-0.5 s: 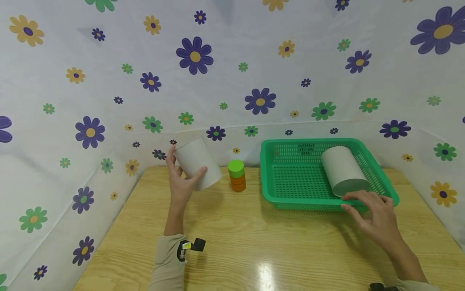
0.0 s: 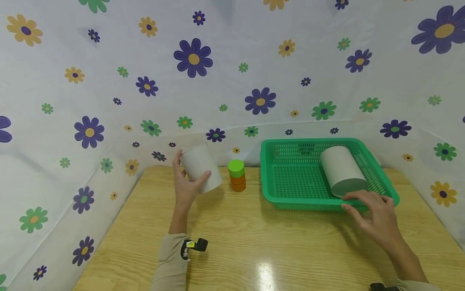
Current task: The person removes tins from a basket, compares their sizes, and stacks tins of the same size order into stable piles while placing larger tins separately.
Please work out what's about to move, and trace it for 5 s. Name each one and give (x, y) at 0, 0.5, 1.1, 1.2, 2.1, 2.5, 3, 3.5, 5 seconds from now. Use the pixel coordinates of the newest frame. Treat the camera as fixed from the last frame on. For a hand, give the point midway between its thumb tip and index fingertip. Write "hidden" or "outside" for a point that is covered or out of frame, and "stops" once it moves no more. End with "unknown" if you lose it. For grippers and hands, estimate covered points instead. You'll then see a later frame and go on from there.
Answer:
left hand: (197, 160) (203, 164) (206, 167) (206, 167) (207, 171) (207, 171) (205, 168) (206, 162) (275, 165)

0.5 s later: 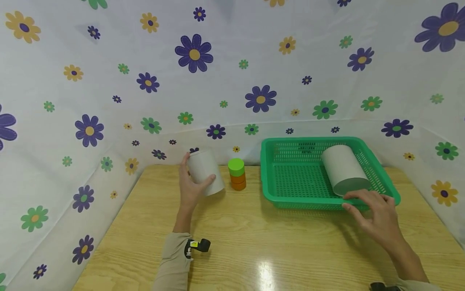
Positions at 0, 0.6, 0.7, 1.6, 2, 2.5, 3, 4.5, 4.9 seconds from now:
left hand: (203, 163) (206, 166) (206, 166) (207, 170) (207, 170) (205, 167) (206, 161) (276, 164) (291, 166)

